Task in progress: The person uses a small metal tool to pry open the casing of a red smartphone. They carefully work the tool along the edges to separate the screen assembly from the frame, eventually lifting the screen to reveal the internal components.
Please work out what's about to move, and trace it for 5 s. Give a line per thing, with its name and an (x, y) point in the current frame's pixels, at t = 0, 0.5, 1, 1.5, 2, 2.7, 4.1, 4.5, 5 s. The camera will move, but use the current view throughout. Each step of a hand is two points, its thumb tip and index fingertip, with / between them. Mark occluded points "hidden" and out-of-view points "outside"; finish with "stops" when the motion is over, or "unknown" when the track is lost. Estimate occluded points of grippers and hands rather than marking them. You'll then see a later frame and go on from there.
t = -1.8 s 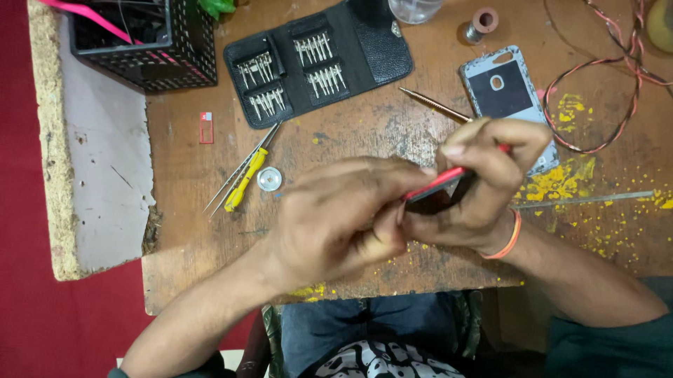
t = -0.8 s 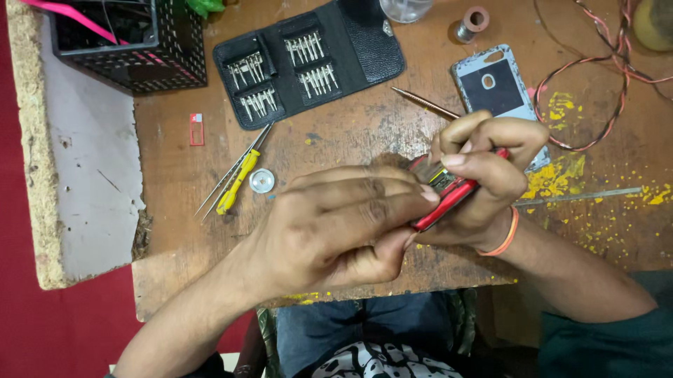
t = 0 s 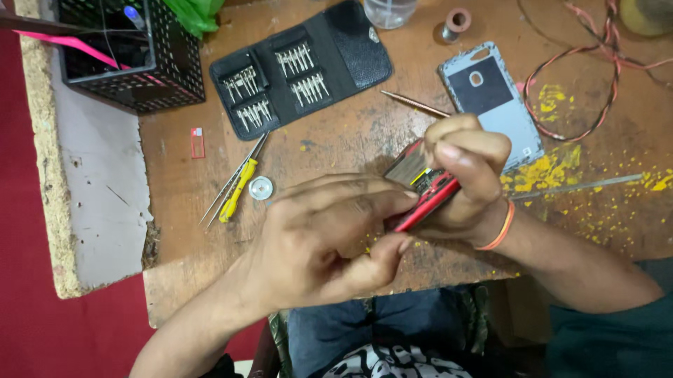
red phone frame: (423, 195) (418, 193) (414, 183) (396, 161) (407, 175) (411, 190) (437, 92) (422, 104) (406, 115)
phone screen assembly with battery: (417, 180) (418, 183) (417, 187) (402, 175) (410, 184) (410, 182) (441, 95) (428, 108) (418, 117)
left hand: (395, 253)/(400, 206) (381, 243)/(390, 202) (371, 232)/(387, 193) (363, 211)/(375, 163) (365, 203)/(381, 167) (361, 214)/(378, 188) (374, 191)/(375, 156) (375, 174)/(377, 146) (365, 179)/(379, 140)
right hand: (365, 194)/(444, 154) (364, 210)/(445, 140) (365, 206)/(433, 131) (370, 196)/(424, 114) (368, 204)/(425, 142) (422, 146)/(433, 151) (433, 118)/(446, 47) (410, 125)/(460, 47) (394, 131)/(453, 55)

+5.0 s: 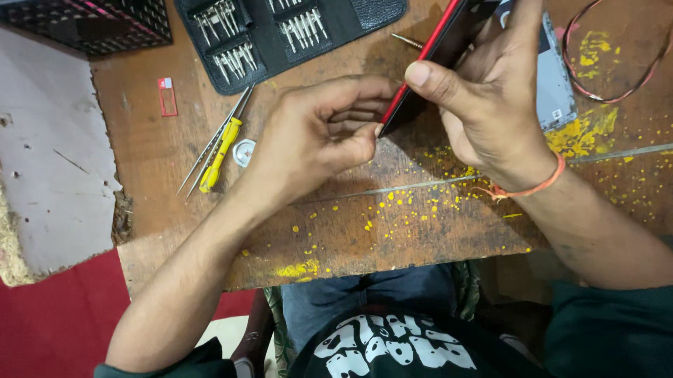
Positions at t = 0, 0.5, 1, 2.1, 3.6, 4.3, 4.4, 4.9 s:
red phone frame: (426, 55) (426, 51) (443, 41) (429, 31) (475, 39) (438, 62) (440, 56) (435, 45)
phone screen assembly with battery: (442, 57) (442, 53) (457, 43) (451, 38) (476, 36) (436, 57) (437, 51) (434, 39)
left hand: (374, 135)/(391, 88) (375, 124)/(387, 92) (387, 133)/(404, 90) (381, 126)/(387, 74) (431, 195)/(431, 89) (399, 163)/(419, 128) (401, 160)/(413, 128) (400, 145)/(407, 128)
right hand: (413, 73)/outside (409, 81)/outside (436, 52)/outside (404, 82)/outside (548, 7)/outside (495, 6)/(386, 12) (495, 0)/(383, 12) (490, 5)/(392, 4)

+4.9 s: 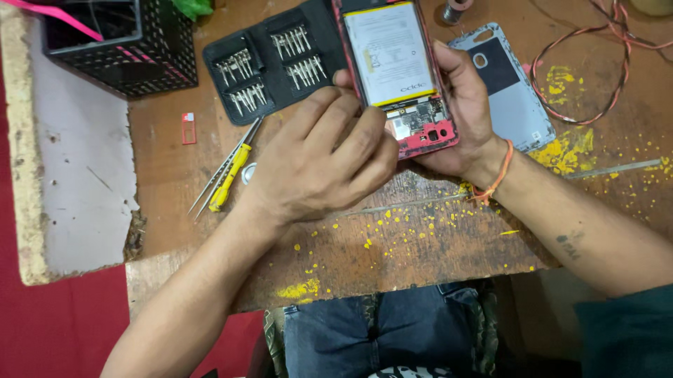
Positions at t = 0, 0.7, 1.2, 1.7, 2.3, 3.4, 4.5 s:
red phone frame: (394, 69) (376, 93) (365, 114) (362, 124) (359, 114) (366, 137) (390, 48)
phone screen assembly with battery: (393, 65) (373, 91) (361, 121) (363, 132) (370, 120) (374, 139) (394, 58)
left hand: (376, 148)/(378, 131) (360, 119)/(293, 34) (388, 163)/(328, 46) (380, 185)/(351, 77) (366, 185)/(365, 95) (361, 212)/(364, 89) (331, 121)/(336, 106)
right hand: (434, 41)/(362, 48) (416, 104)/(364, 62) (382, 190)/(369, 59) (380, 198)/(358, 80) (369, 185)/(365, 63) (365, 162)/(380, 66) (413, 71)/(382, 73)

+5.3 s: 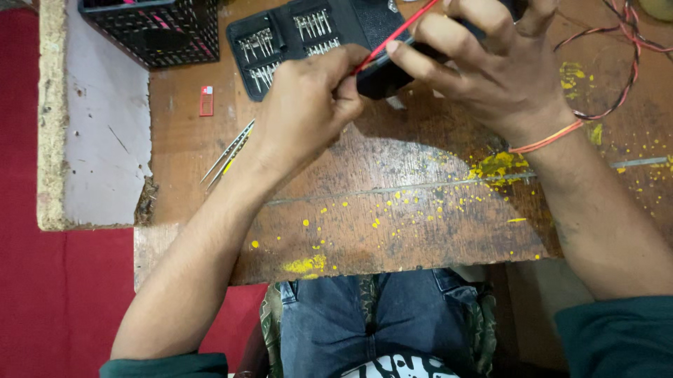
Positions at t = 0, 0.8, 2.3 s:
red phone frame: (410, 23) (404, 27) (371, 15)
phone screen assembly with battery: (421, 55) (409, 65) outside
left hand: (353, 77)/(368, 54) (343, 69)/(356, 32) (283, 12)/outside
right hand: (429, 56)/(398, 48) (445, 80)/(427, 47) outside

